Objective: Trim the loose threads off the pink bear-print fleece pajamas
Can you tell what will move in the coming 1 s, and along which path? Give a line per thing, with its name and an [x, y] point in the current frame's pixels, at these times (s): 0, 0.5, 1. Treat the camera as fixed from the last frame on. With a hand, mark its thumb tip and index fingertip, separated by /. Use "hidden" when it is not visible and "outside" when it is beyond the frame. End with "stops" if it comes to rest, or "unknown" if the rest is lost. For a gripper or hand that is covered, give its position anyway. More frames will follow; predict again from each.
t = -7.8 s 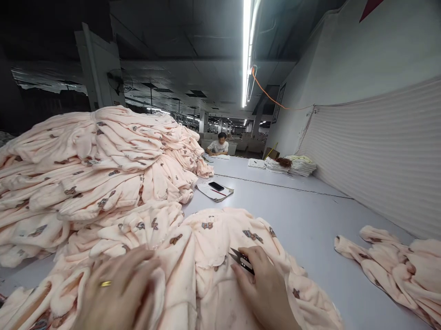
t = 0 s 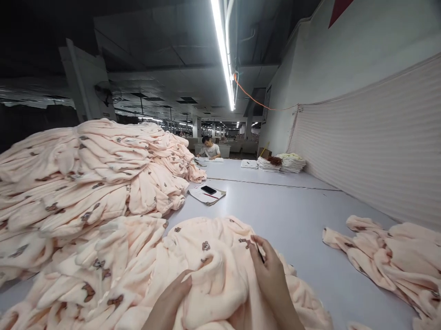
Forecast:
black thread snips: [260, 251] [256, 285] hidden
pink bear-print fleece pajama garment: [210, 275] [195, 278] [206, 271]
right hand: [251, 245]/[248, 239] [249, 282]/[247, 276] unknown

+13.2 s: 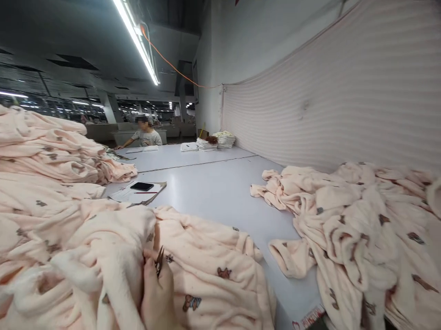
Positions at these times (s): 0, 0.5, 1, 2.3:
black thread snips: [159, 262] hidden hidden [244, 306]
pink bear-print fleece pajama garment: [103, 270] [138, 270] [172, 270] [148, 270]
left hand: [191, 279]/[189, 260] [211, 225]/[215, 227] [232, 289]/[239, 280] unknown

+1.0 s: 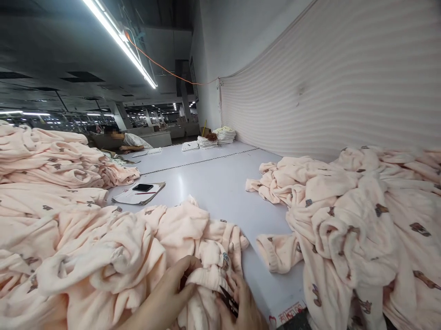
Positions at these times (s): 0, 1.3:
pink bear-print fleece pajama garment: [131, 266] [115, 266]

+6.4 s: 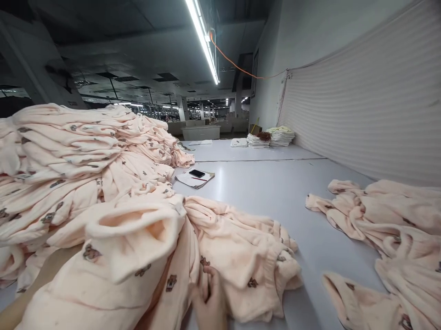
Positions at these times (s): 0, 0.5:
black thread snips: [209, 284] [242, 194]
pink bear-print fleece pajama garment: [131, 266] [171, 246]
right hand: [197, 284]/[202, 275] [229, 194]/[229, 195]

